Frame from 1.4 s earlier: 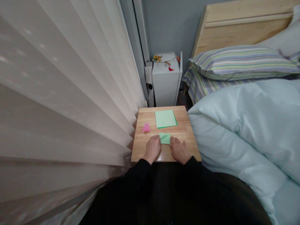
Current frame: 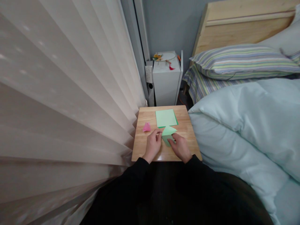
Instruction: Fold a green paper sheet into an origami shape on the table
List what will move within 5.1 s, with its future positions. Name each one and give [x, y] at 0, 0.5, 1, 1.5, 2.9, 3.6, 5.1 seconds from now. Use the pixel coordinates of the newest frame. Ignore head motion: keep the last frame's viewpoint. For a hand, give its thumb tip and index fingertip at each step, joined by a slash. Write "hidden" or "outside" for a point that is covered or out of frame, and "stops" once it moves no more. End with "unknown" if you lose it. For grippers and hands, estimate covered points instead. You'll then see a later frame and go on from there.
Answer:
light green origami paper: [168, 134] [169, 138] [168, 136] [166, 134] [170, 142] stops
left hand: [161, 133]/[163, 133] [162, 130]/[165, 129] [169, 137]/[166, 127] [164, 135]/[166, 134] [170, 147]/[172, 136] [170, 147]/[172, 137] [169, 143]/[170, 135]
right hand: [169, 139]/[168, 140] [169, 137]/[167, 136] [171, 134]/[169, 134] [171, 134]/[166, 133] [173, 140]/[179, 133] [174, 140]/[178, 137] [171, 146]/[167, 142]

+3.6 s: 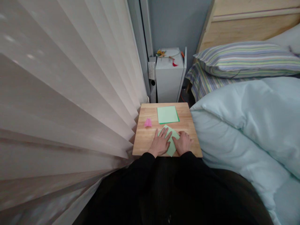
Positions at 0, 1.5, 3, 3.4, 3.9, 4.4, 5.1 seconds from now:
left hand: [170, 142]/[172, 133] [169, 139]/[171, 131] [167, 139]/[165, 127] [168, 138]/[166, 127] stops
right hand: [175, 137]/[179, 134] [171, 142]/[167, 138] [172, 138]/[167, 129] stops

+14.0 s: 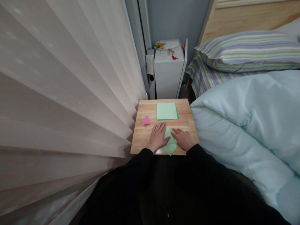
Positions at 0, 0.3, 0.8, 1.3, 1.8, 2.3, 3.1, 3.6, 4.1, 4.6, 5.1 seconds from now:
left hand: [170, 137]/[168, 125] [168, 134]/[167, 125] [164, 130]/[162, 120] [164, 132]/[161, 125] [161, 132]/[160, 127] [165, 131]/[166, 126] [168, 134]/[170, 128] [168, 136]/[168, 125] [169, 136]/[168, 125] stops
right hand: [175, 136]/[171, 136] [174, 141]/[171, 135] [179, 131]/[177, 130] [180, 128]/[178, 123] [168, 137]/[170, 128] [169, 136]/[166, 126] [173, 132]/[170, 125] stops

